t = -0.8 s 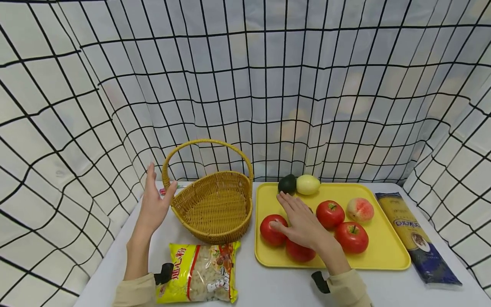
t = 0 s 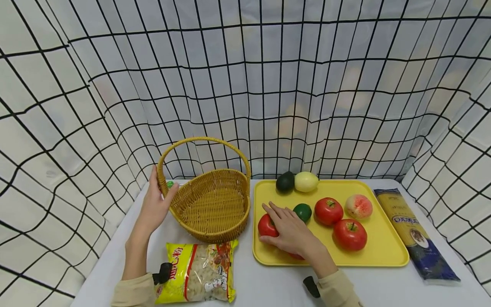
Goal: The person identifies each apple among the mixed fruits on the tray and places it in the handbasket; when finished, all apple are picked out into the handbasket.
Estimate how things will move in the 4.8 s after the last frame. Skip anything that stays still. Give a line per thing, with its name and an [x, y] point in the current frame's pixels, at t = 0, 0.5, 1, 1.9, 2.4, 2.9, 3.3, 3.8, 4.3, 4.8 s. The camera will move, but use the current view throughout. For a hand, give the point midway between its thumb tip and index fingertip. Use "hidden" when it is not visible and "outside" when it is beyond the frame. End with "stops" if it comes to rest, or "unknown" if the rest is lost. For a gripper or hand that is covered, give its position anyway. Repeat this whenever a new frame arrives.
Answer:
red apple: [269, 227] [270, 228] [269, 230] [264, 228] [249, 212] [217, 202] [207, 199] [201, 199] [205, 206] [210, 207]
right hand: [252, 221] [254, 225] [253, 229] [248, 226] [231, 209] [203, 203] [193, 200] [185, 197] [187, 202] [191, 200]

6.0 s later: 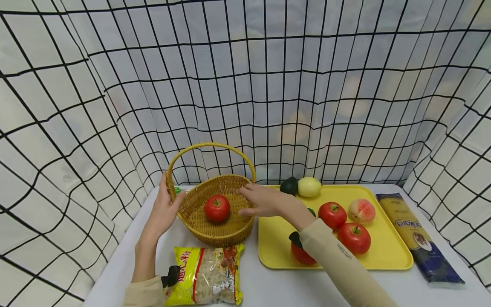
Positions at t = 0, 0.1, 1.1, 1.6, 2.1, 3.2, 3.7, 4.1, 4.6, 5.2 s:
red apple: [302, 251] [302, 251] [302, 251] [302, 251] [309, 245] [310, 247] [309, 247] [304, 243] [266, 214] [227, 194]
right hand: [227, 203] [241, 209] [285, 228] [286, 234] [290, 241] [291, 246] [291, 246] [286, 240] [250, 214] [212, 198]

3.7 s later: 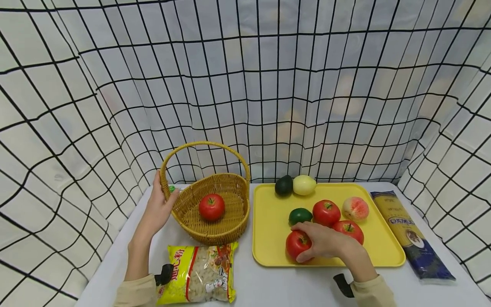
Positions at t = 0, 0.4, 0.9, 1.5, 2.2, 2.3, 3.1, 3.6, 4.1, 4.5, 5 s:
red apple: [299, 246] [295, 241] [257, 212] [220, 193] [220, 185] [225, 186] [232, 195] [233, 200] stops
right hand: [285, 244] [279, 238] [243, 212] [205, 196] [208, 188] [212, 188] [219, 194] [217, 197] [218, 197] [205, 199] [262, 211]

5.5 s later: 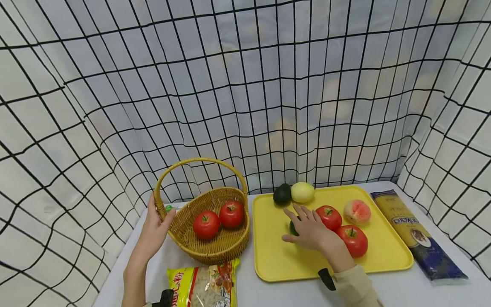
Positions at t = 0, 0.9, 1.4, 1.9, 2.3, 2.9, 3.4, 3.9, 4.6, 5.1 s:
red apple: [328, 218] [328, 218] [328, 218] [328, 218] [324, 218] [325, 218] [325, 217] [326, 216] [315, 207] [280, 217]
right hand: [274, 222] [282, 232] [283, 230] [294, 222] [304, 218] [307, 217] [307, 217] [306, 216] [297, 205] [262, 217]

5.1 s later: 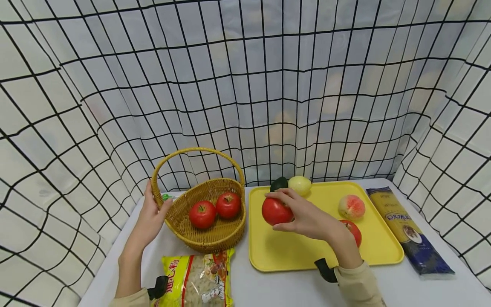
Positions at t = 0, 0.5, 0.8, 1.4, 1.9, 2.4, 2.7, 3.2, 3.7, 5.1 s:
red apple: [277, 211] [225, 216] [202, 207] [196, 187] [196, 197] [198, 203] stops
right hand: [259, 210] [209, 220] [189, 208] [181, 187] [182, 193] [183, 198] [186, 201] [184, 200] [194, 203] [308, 205]

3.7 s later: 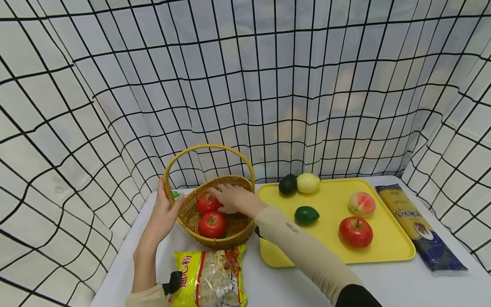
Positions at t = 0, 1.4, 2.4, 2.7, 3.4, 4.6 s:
red apple: [356, 232] [356, 232] [354, 234] [354, 233] [354, 234] [344, 233]
right hand: [204, 200] [319, 202] [328, 224] [329, 227] [328, 228] [318, 225]

